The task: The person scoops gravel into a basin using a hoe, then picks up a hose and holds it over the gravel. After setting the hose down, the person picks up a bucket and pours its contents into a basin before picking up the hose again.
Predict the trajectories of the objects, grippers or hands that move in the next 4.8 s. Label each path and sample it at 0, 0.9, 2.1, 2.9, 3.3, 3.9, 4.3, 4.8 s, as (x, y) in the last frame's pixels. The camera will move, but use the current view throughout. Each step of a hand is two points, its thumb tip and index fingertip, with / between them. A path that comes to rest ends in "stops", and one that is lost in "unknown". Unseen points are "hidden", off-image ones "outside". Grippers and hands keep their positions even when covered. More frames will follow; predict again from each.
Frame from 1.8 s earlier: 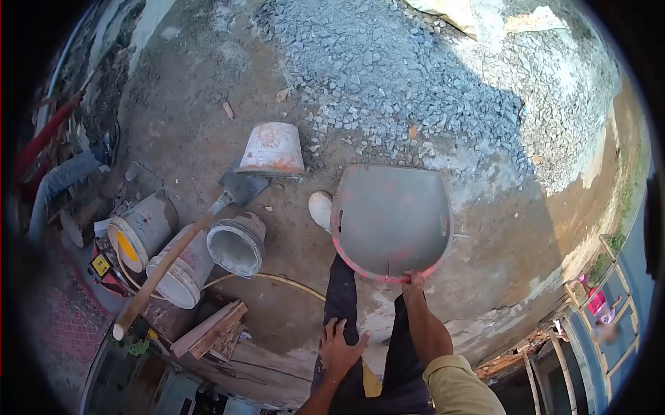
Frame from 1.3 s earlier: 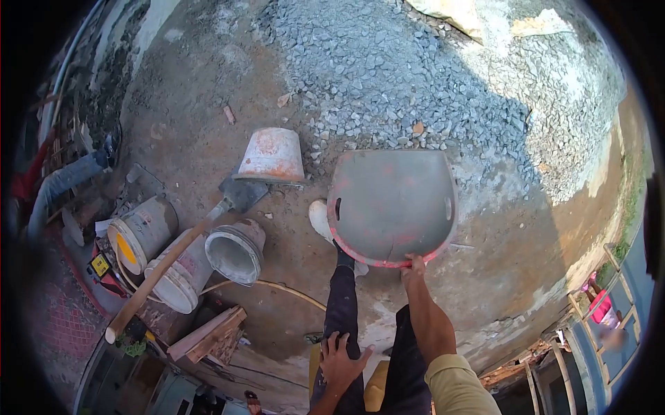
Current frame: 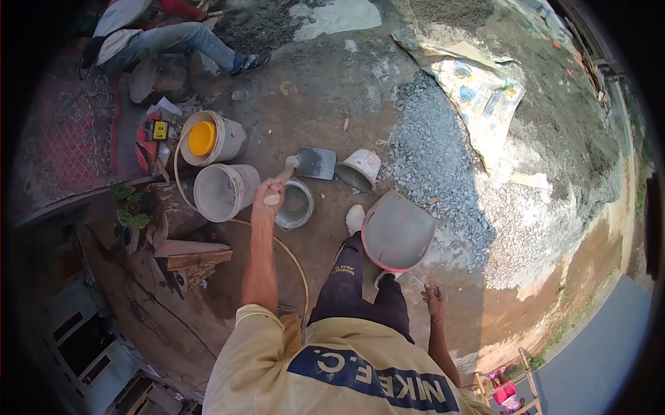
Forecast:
wooden-handled hoe: (291, 168) (409, 252) (457, 294) (452, 269) (464, 168) (450, 169) (444, 201) (453, 173)
left hand: (274, 178)/(273, 180) (381, 357)/(387, 326) (410, 329)/(408, 318) (431, 294)/(423, 297) (462, 218)/(454, 215) (436, 228)/(434, 232) (423, 270)/(420, 268) (431, 247)/(425, 248)
right hand: (428, 286)/(430, 283) (427, 265)/(405, 259) (466, 307)/(467, 310) (465, 265)/(466, 269) (464, 149)/(464, 146) (444, 163)/(450, 163) (434, 201)/(438, 201) (437, 179)/(440, 177)

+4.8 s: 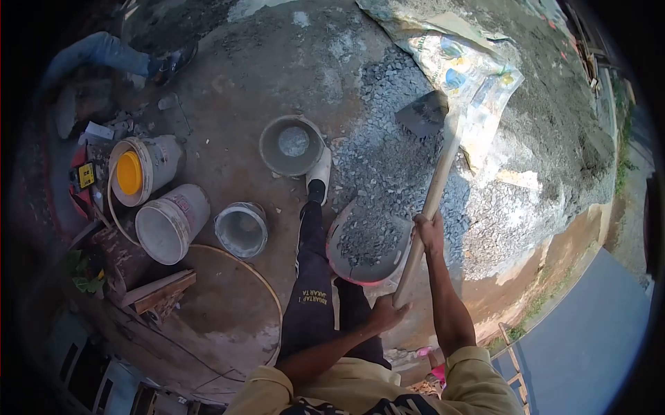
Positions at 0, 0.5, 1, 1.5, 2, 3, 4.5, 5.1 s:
wooden-handled hoe: (436, 192) (388, 99) (403, 157) (424, 246) (450, 193) (451, 173) (465, 198) (460, 221)
thin dark stick: hidden hidden hidden hidden hidden (386, 162) (379, 152) (392, 218)
left hand: (409, 305)/(402, 303) (412, 174)/(406, 186) (420, 259)/(412, 267) (402, 350)/(396, 353) (403, 265)/(395, 262) (408, 251)/(400, 251) (368, 163)/(366, 166) (364, 226)/(368, 234)
right hand: (418, 217)/(422, 213) (384, 92)/(393, 85) (393, 152)/(396, 150) (411, 251)/(413, 250) (439, 195)/(440, 196) (442, 173)/(443, 175) (459, 204)/(460, 206) (451, 210)/(455, 213)

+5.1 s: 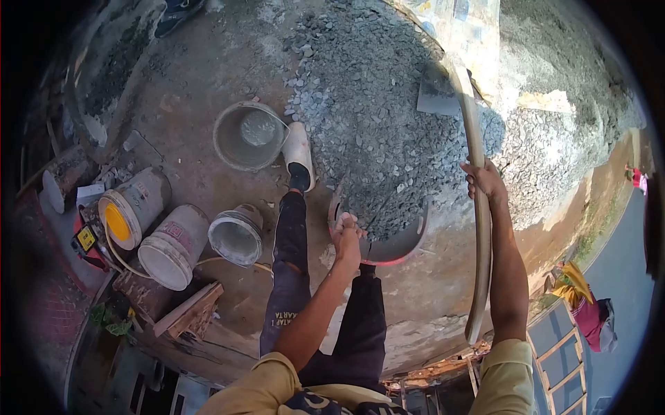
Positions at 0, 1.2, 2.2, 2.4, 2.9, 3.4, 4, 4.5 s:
wooden-handled hoe: (479, 176) (326, 72) (412, 225) (421, 258) (306, 83) (404, 206) (397, 197) (289, 116)
left hand: (346, 211)/(356, 219) (182, 229)/(208, 209) (433, 323)/(434, 343) (443, 366)/(433, 382) (373, 181)/(371, 193) (423, 322)/(425, 313) (415, 329)/(408, 332) (369, 219)/(369, 234)
right hand: (462, 163)/(470, 165) (303, 71)/(311, 63) (410, 229)/(410, 231) (421, 265)/(422, 265) (301, 87)/(307, 83) (401, 220)/(409, 212) (391, 210)/(404, 183) (275, 104)/(286, 90)

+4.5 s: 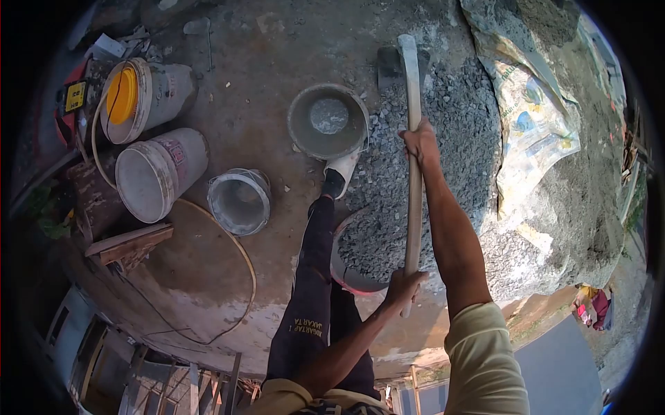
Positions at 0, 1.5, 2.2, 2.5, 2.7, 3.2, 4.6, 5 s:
wooden-handled hoe: (415, 156) (460, 246) (459, 301) (468, 264) (451, 274) (430, 310) (416, 318) (426, 272)
left hand: (426, 272)/(418, 282) (401, 321)/(394, 319) (378, 368)/(370, 367) (406, 309)/(397, 307) (395, 336)/(384, 338) (343, 341)/(339, 330) (326, 382)/(317, 373) (380, 346)/(370, 350)
right hand: (402, 131)/(414, 127) (461, 232)/(460, 232) (455, 293)/(457, 293) (478, 251)/(478, 251) (456, 258)/(456, 257) (430, 302)/(426, 303) (402, 311)/(406, 309) (424, 257)/(431, 258)

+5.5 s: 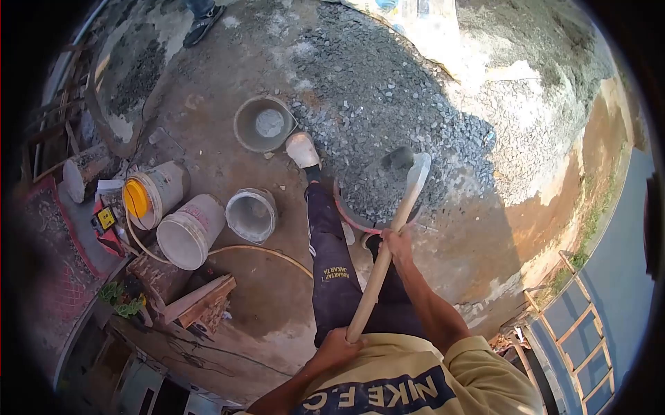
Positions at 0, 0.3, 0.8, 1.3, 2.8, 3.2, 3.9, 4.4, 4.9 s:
wooden-handled hoe: (396, 228) (423, 159) (412, 236) (481, 177) hidden (488, 199) stops
left hand: (366, 341)/(357, 335) (397, 264)/(386, 262) (366, 330)/(357, 321) (348, 267)/(347, 256) unknown
right hand: (386, 230)/(392, 225) (412, 154)/(416, 155) (404, 240)/(403, 242) (505, 209)/(504, 209) unknown

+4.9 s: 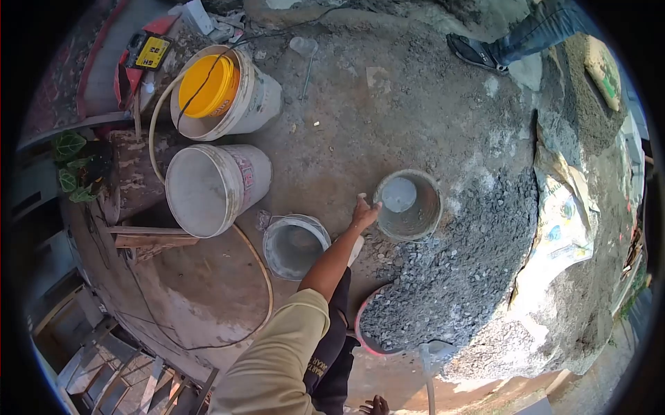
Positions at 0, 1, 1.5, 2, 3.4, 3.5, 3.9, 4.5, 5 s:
small cement-stained bucket: (406, 204) (314, 180) stops
left hand: (380, 204)/(362, 194) (329, 306)/(319, 289) unknown
right hand: (378, 398)/(376, 395) (402, 405)/(401, 400) unknown

